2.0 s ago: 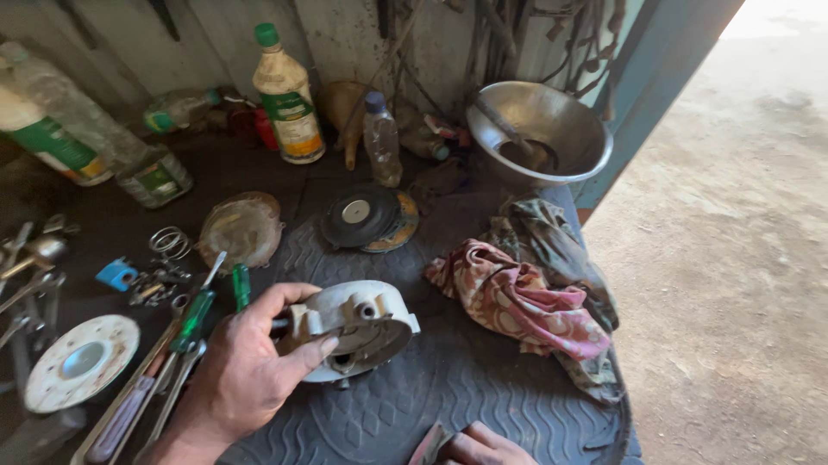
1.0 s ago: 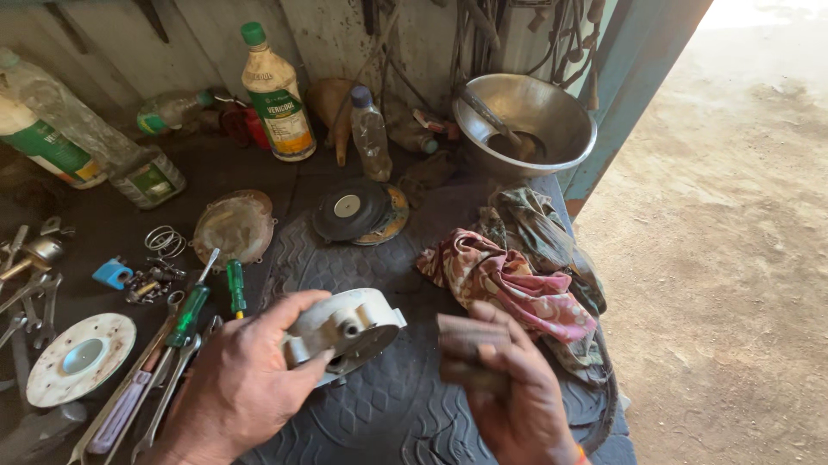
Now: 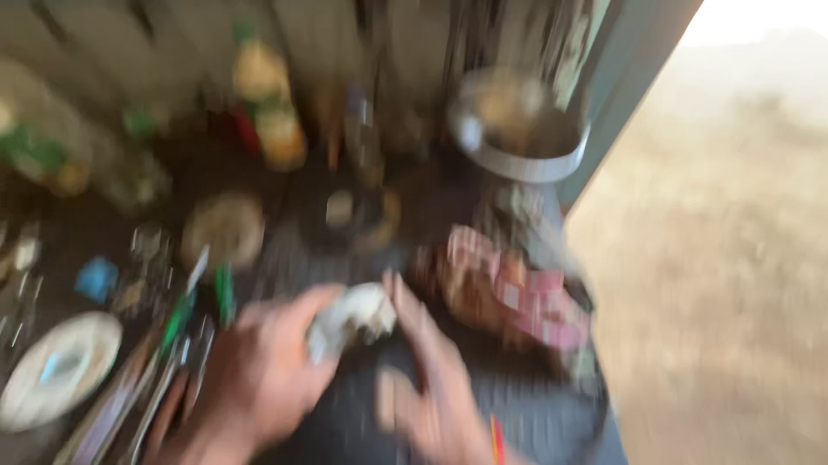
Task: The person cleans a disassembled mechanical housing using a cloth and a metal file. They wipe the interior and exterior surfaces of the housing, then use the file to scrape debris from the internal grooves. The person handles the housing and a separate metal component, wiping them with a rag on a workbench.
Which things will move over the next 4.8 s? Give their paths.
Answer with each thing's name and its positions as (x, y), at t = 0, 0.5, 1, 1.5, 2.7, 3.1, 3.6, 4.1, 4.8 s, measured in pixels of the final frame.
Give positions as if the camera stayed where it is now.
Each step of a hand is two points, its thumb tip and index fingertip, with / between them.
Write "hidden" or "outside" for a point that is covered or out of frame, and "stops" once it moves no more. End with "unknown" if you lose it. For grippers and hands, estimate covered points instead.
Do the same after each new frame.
round grey metal housing: (352, 325) (360, 336) (333, 325) (339, 323) (347, 319) (352, 301) (350, 312) (355, 295) (354, 284)
folded brown sandpaper: (391, 297) (368, 286) (359, 281) (375, 299) (391, 285) (396, 298) (411, 290) (349, 248) (343, 243)
left hand: (333, 348)/(340, 285) (343, 341)/(347, 307) (315, 338)/(333, 296) (315, 323)/(333, 279) (316, 233)/(328, 220) (310, 233)/(317, 224) (307, 249)/(320, 242) (315, 244)/(329, 265) (320, 226)/(338, 235)
right hand: (373, 396)/(396, 296) (391, 410)/(372, 304) (417, 356)/(378, 308) (405, 322)/(394, 308) (373, 296)/(380, 298) (368, 293)/(373, 290) (418, 320)/(419, 314) (341, 355)/(346, 264) (332, 380)/(337, 263)

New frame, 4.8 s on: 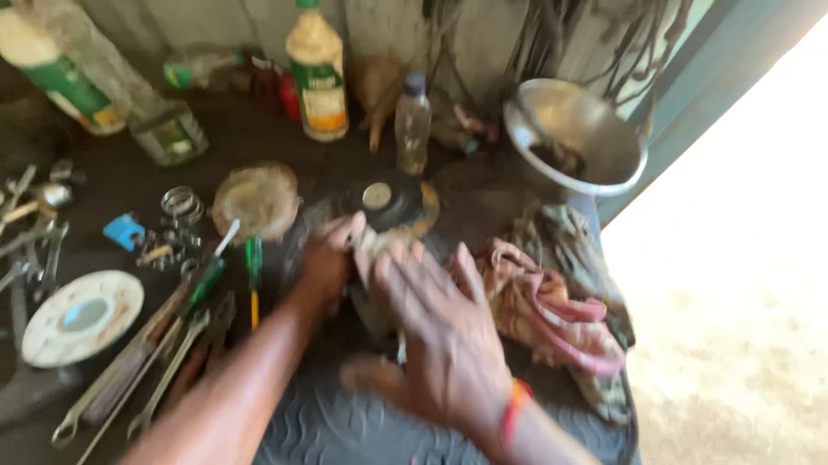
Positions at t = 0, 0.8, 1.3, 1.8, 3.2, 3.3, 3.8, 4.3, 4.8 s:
round grey metal housing: (379, 284) (388, 292) (408, 293) (406, 292) (411, 284) (406, 302) (393, 299) stops
folded brown sandpaper: (395, 248) (427, 314) (435, 267) (430, 271) (427, 238) (427, 276) (440, 294) stops
left hand: (355, 220)/(370, 232) (346, 226)/(363, 235) (377, 248)/(388, 226) (382, 228)/(405, 243) (388, 217)/(393, 232) (381, 227)/(393, 247) (385, 241)/(368, 252) (406, 254)/(367, 258) (407, 259)/(370, 262)
right hand: (363, 387)/(387, 268) (395, 384)/(428, 310) (441, 306)/(445, 260) (391, 398)/(409, 296) (393, 360)/(430, 265) (410, 347)/(439, 281) (422, 338)/(427, 306) (444, 327)/(458, 296) (410, 347)/(453, 267)

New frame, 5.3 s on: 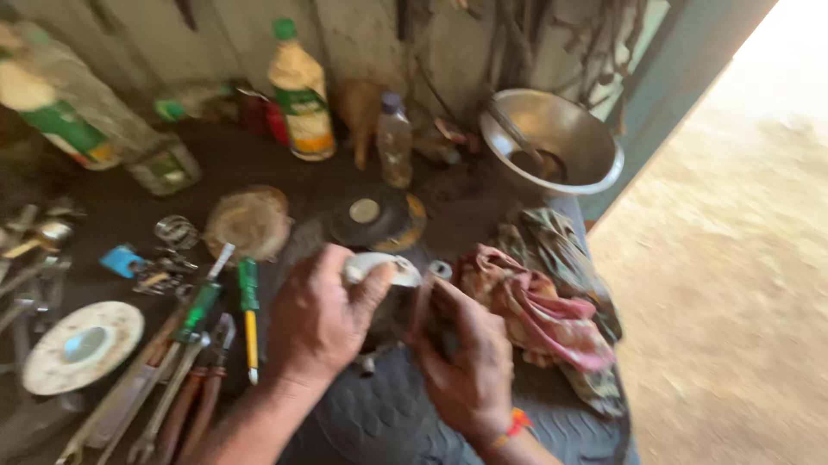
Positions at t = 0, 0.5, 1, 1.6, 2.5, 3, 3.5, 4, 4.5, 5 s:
round grey metal housing: (383, 304) (357, 315) (359, 330) (355, 342) (298, 343) (354, 318) (358, 324) (336, 360) (405, 391) (370, 361)
folded brown sandpaper: (423, 307) (431, 361) (465, 353) (420, 335) (346, 328) (443, 326) (431, 314) (408, 352) (503, 341) (523, 365)
left hand: (394, 269)/(356, 264) (316, 279)/(325, 286) (298, 299)/(316, 305) (296, 321)/(313, 315) (254, 276)/(290, 284) (282, 270)/(305, 273) (290, 291)/(306, 288) (277, 315)/(306, 300) (422, 334)/(395, 352) (352, 273)/(341, 307)
right hand: (417, 333)/(434, 281) (456, 361)/(446, 331) (453, 369)/(455, 332) (420, 359)/(422, 314) (318, 342)/(334, 343) (453, 298)/(455, 299) (421, 313)/(425, 324) (401, 350)/(403, 348) (492, 337)/(501, 328) (513, 367)/(520, 343)

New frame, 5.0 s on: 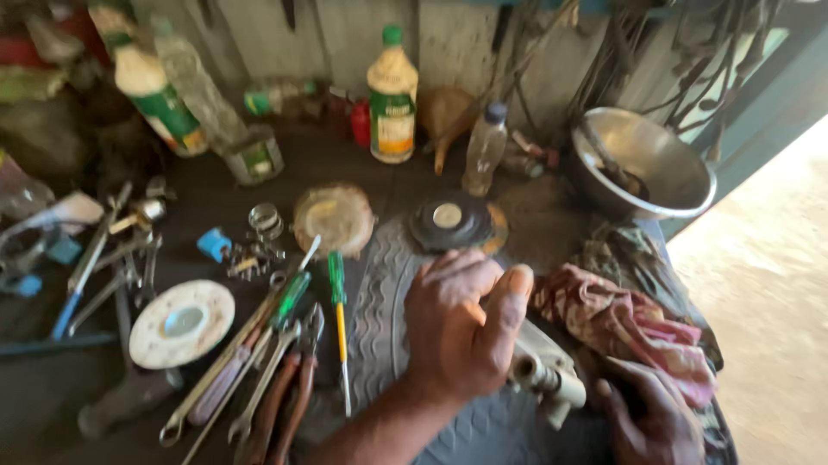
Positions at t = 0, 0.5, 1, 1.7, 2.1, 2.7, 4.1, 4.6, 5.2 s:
round grey metal housing: (537, 368) (446, 378) (425, 392) (423, 398) (423, 398) (423, 398) (547, 415) (556, 419) (560, 412)
folded brown sandpaper: (618, 385) (602, 375) (591, 357) stops
pink floral rag: (621, 323) (621, 323) (597, 272) (573, 292) (565, 295) (578, 290) (601, 294) stops
dark flat hacksaw blade: hidden hidden hidden hidden hidden (259, 168) (649, 437) (622, 424) hidden
left hand: (521, 276)/(490, 308) (415, 365)/(412, 355) (388, 395)/(391, 351) (294, 257)/(283, 263) (296, 261)/(290, 267) (308, 138)/(298, 140) outside/(572, 352) outside/(588, 352) outside/(592, 340)
right hand: (606, 385)/(615, 362) (596, 376)/(608, 357) (634, 297)/(640, 286) (584, 325)/(611, 288) (581, 326)/(605, 289) (597, 312)/(652, 276) outside/(662, 449) outside/(628, 428) outside/(623, 413)

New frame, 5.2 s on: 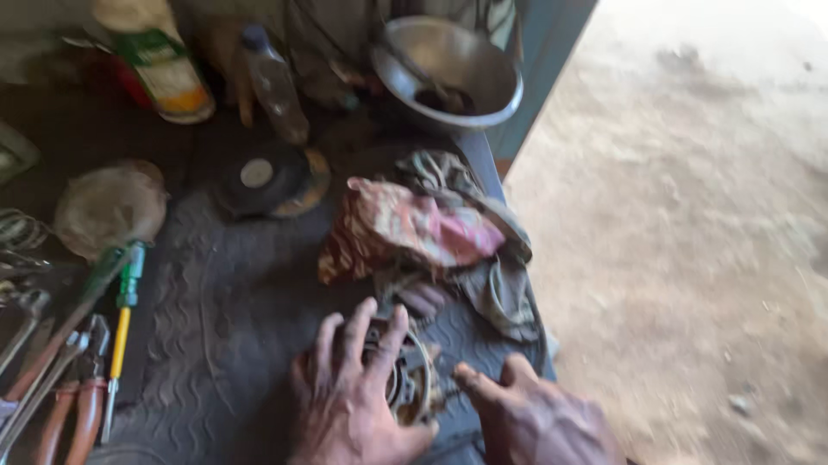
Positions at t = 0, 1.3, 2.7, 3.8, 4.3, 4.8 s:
round grey metal housing: (391, 368) (387, 368) (388, 372) (393, 359) (367, 329) (362, 312)
dark flat hacksaw blade: hidden (475, 369) (463, 400) outside (518, 435) (544, 359)
left hand: (431, 417)/(406, 285) (426, 432)/(406, 293) (427, 427)/(400, 297) (417, 416)/(391, 288) (401, 315)/(380, 274) (382, 273)/(394, 290)
right hand: (488, 405)/(455, 347) (487, 391)/(469, 362) (486, 429)/(472, 386) (474, 401)/(476, 378) (468, 368)/(465, 342) (470, 307)/(461, 284)

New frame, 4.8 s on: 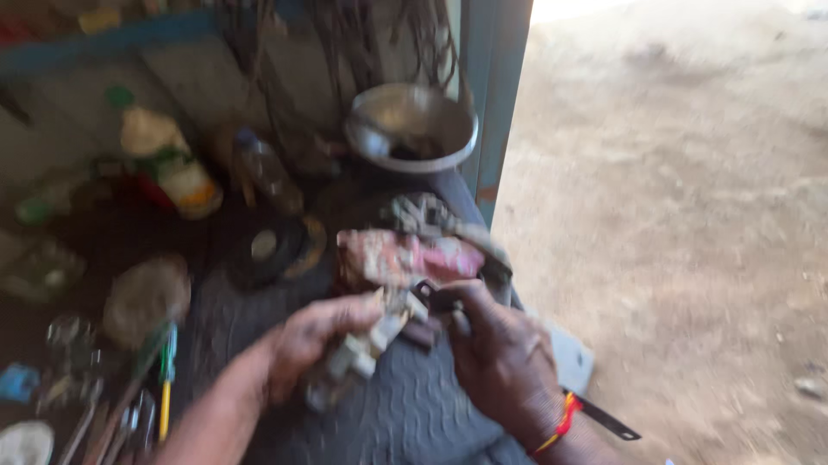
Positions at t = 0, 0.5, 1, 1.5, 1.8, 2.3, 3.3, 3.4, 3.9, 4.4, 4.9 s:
round grey metal housing: (362, 349) (361, 338) (355, 336) (359, 354) (387, 360) (399, 361) (395, 389) (397, 391) (398, 387) (397, 392) (402, 393)
dark flat hacksaw blade: (524, 362) (495, 368) (453, 350) (456, 368) (500, 373) (510, 405) (513, 430) (507, 426) (497, 443) (495, 454) (502, 446)
left hand: (371, 311)/(388, 323) (365, 295)/(385, 319) (364, 290)/(385, 315) (366, 304)/(387, 303) (396, 334)/(390, 311) (422, 355)/(367, 302) (447, 450)/(380, 318) (446, 449)/(381, 319) (454, 445)/(389, 314) (441, 441)/(383, 323) (451, 439)/(383, 316)
right hand: (450, 327)/(439, 307) (429, 317)/(412, 289) (411, 298)/(406, 284) (419, 316)/(406, 279) (436, 314)/(430, 289) (451, 357)/(448, 313) (491, 424)/(481, 367) (472, 403)/(462, 361) (468, 441)/(451, 398) (471, 442)/(456, 398) (463, 429)/(454, 382)

